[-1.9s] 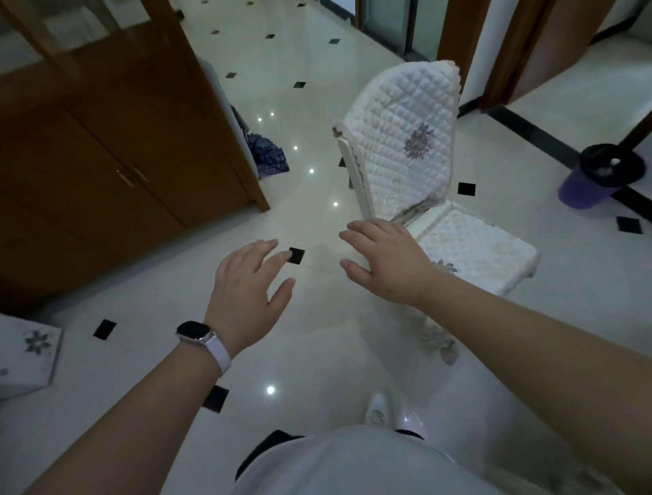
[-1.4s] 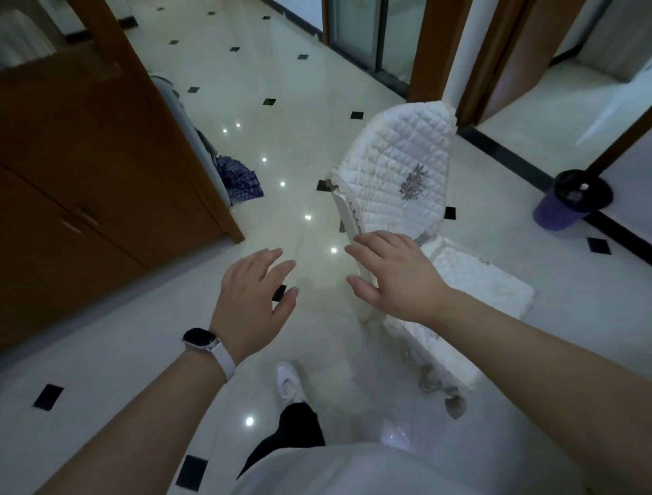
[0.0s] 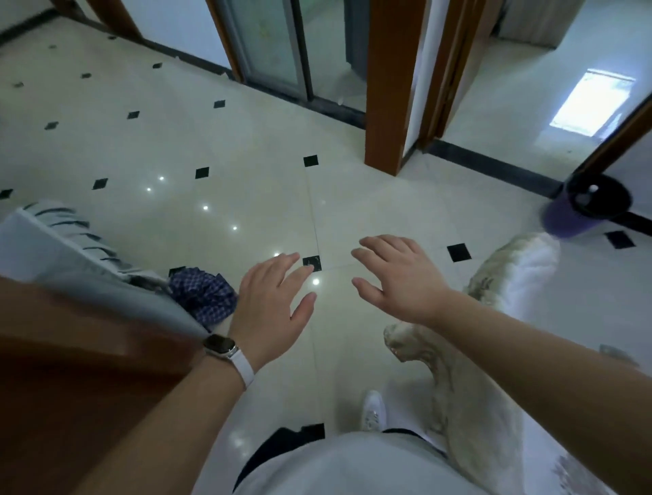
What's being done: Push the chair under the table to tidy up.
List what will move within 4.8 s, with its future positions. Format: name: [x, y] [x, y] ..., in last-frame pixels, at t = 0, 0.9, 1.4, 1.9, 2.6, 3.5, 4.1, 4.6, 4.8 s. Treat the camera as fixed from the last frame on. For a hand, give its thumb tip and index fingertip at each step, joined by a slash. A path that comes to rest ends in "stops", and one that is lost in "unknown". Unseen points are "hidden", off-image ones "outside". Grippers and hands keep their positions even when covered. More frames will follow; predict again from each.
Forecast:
white chair with quilted cover: [489, 393] [489, 393] [489, 393] [491, 385] [499, 399] [615, 431] [643, 444] outside outside
left hand: [309, 294]/[306, 271] [420, 232]/[441, 229] [474, 287]/[504, 282] [490, 293]/[522, 295] [515, 286]/[533, 293] outside outside outside outside
right hand: [359, 282]/[361, 257] [441, 282]/[470, 283] [469, 352]/[504, 370] [482, 347]/[508, 378] [502, 348]/[519, 385] outside outside outside outside

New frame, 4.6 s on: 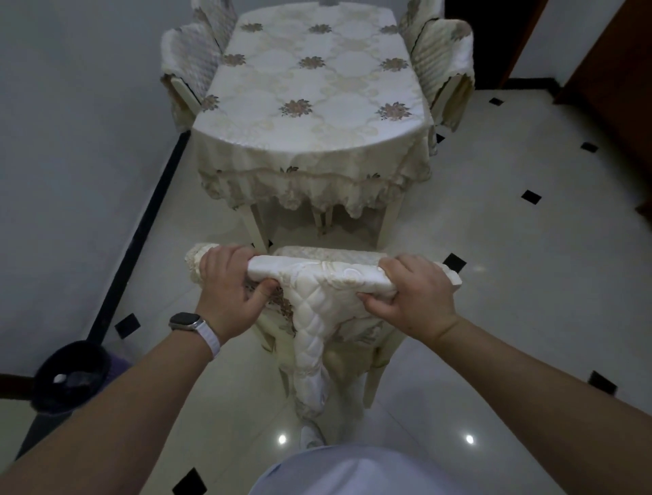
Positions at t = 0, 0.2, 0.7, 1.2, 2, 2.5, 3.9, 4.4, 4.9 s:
white chair with quilted cover: [321, 306] [315, 300] [314, 284] [331, 252] [325, 236] [294, 221] [316, 221] [298, 231] [298, 234]
left hand: [276, 271]/[255, 261] [265, 259]/[250, 251] [268, 245]/[251, 237] [299, 209]/[280, 206] [291, 181]/[269, 183] [245, 161]/[235, 155] [278, 168]/[267, 162] [253, 198]/[244, 192] [265, 212]/[259, 205]
right hand: [363, 289]/[384, 273] [354, 280]/[377, 265] [353, 252]/[372, 236] [374, 202]/[390, 190] [363, 188]/[380, 172] [314, 176]/[336, 172] [350, 168]/[366, 159] [325, 210]/[337, 199] [303, 218]/[320, 206]

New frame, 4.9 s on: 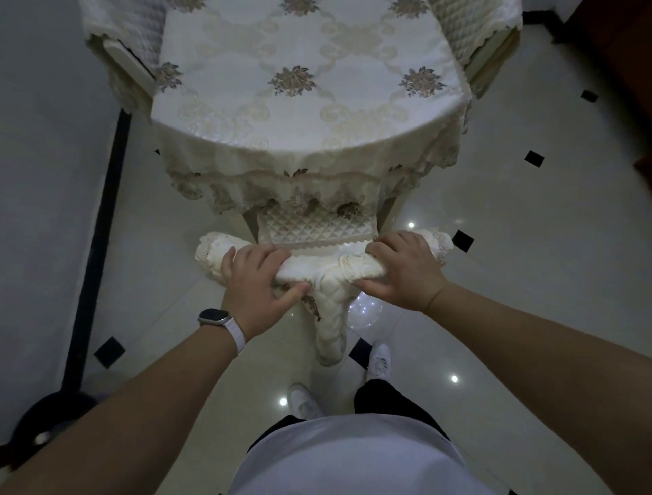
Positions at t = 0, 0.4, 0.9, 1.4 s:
white chair with quilted cover: [324, 267] [326, 253] [328, 245] [324, 263]
left hand: [306, 282]/[288, 263] [307, 264]/[288, 249] [306, 256]/[287, 244] [298, 261]/[284, 241]
right hand: [357, 281]/[373, 254] [354, 258]/[374, 240] [355, 251]/[376, 236] [358, 262]/[366, 234]

